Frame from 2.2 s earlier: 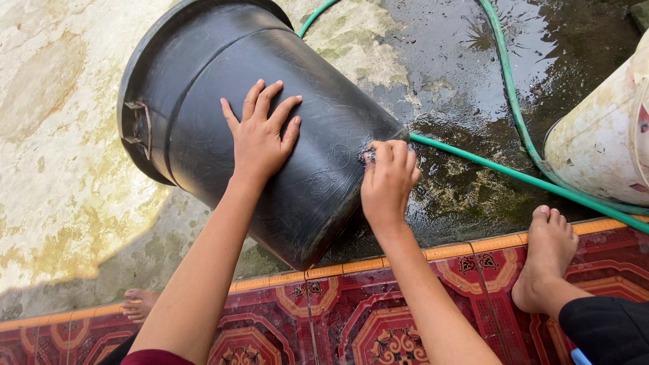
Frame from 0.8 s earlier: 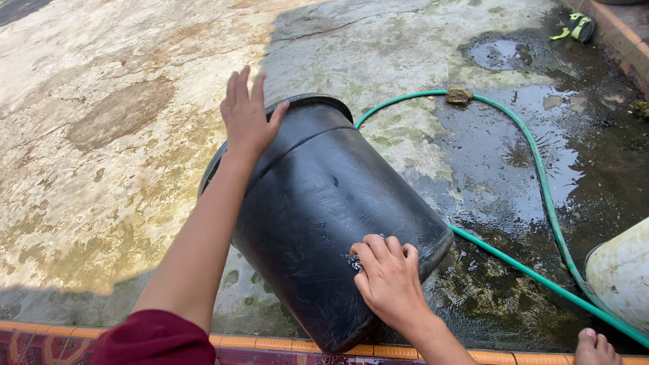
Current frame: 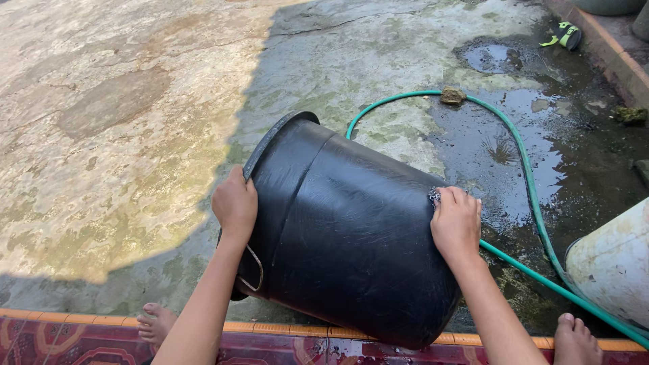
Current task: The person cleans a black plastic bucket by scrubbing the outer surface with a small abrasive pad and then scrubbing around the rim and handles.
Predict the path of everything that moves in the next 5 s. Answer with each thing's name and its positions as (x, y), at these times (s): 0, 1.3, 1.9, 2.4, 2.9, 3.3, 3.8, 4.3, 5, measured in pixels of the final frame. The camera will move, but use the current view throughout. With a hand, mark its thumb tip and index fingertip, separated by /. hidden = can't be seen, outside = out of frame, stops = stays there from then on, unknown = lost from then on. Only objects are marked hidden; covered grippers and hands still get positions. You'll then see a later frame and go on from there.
black plastic bucket: (340, 231) (372, 228) (374, 236) (380, 237) (387, 225) (388, 222) (394, 215) (392, 217) (393, 209)
metal scouring pad: (436, 198) (304, 137) (328, 163) (297, 153) (302, 158) (287, 203) (288, 236) (287, 234) (284, 263)
left hand: (249, 179)/(243, 177) (247, 197)/(255, 204) (276, 210)/(268, 203) (307, 227)/(301, 221) (306, 227)/(301, 222) (306, 232)/(300, 223) (317, 257)/(300, 247) (314, 254)/(302, 251) (311, 261)/(304, 258)
right hand: (437, 200)/(438, 188) (305, 141)/(301, 130) (331, 163)/(324, 151) (293, 155)/(293, 149) (297, 159)/(295, 150) (294, 205)/(283, 196) (295, 240)/(290, 233) (294, 240)/(287, 231) (294, 261)/(283, 251)

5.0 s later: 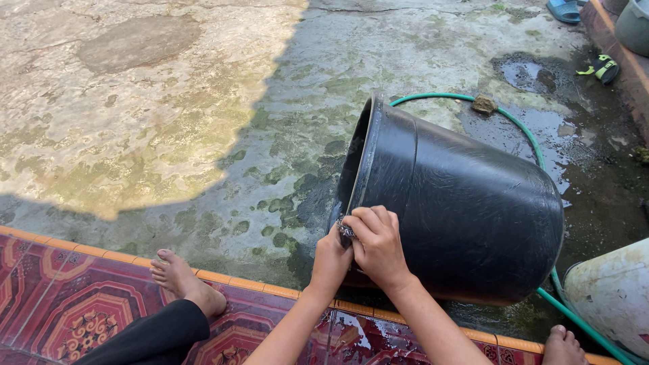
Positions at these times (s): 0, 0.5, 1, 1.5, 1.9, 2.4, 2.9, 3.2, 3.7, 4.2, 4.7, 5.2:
black plastic bucket: (448, 203) (457, 220) (474, 214) (472, 214) (466, 211) (461, 223) (430, 220) (420, 217) (435, 230) (437, 223) (436, 225) (437, 230)
metal scouring pad: (346, 231) (385, 204) (389, 111) (388, 133) (383, 216) (374, 245) (382, 215) (521, 206) (396, 184) (360, 180) (350, 197) (353, 218)
left hand: (357, 237)/(350, 233) (372, 174)/(361, 170) (376, 175)/(367, 173) (379, 178)/(363, 174) (375, 168)/(366, 173) (379, 163)/(365, 158) (322, 198)/(320, 190) (311, 247)/(299, 234) (347, 148)/(340, 146) (340, 152)/(337, 154) (338, 152)/(339, 152) (333, 158)/(334, 157)
right hand: (355, 232)/(347, 220) (385, 214)/(384, 198) (383, 113)/(392, 103) (384, 131)/(390, 121) (385, 229)/(383, 220) (378, 256)/(374, 251) (388, 227)/(385, 213) (520, 204)/(526, 201) (400, 191)/(400, 182) (366, 187)/(362, 178) (348, 199)/(346, 188) (360, 225)/(356, 215)

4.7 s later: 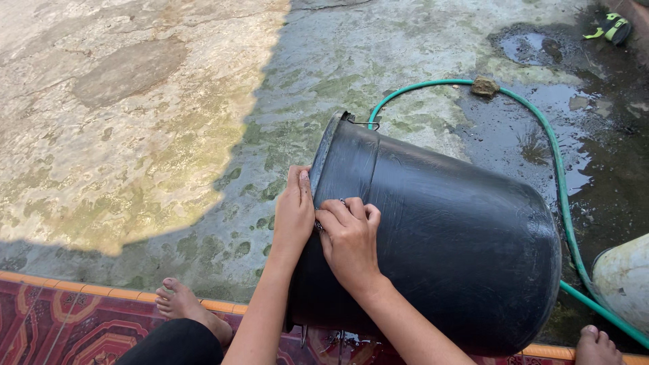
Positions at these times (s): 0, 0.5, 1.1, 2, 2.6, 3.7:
black plastic bucket: (421, 238) (422, 245) (422, 245) (421, 232) (415, 233) (408, 226)
metal scouring pad: (324, 219) (330, 241) (326, 163) (320, 176) (324, 149) (332, 194)
left hand: (305, 173)/(309, 170) (301, 179)/(305, 176) (321, 198)/(309, 188) (316, 204)/(307, 194) (318, 195)/(306, 186) (374, 293)/(345, 280)
right hand: (323, 221)/(318, 210) (339, 248)/(333, 238) (321, 168)/(325, 159) (317, 178)/(317, 173) (321, 158)/(323, 153) (324, 205)/(335, 184)

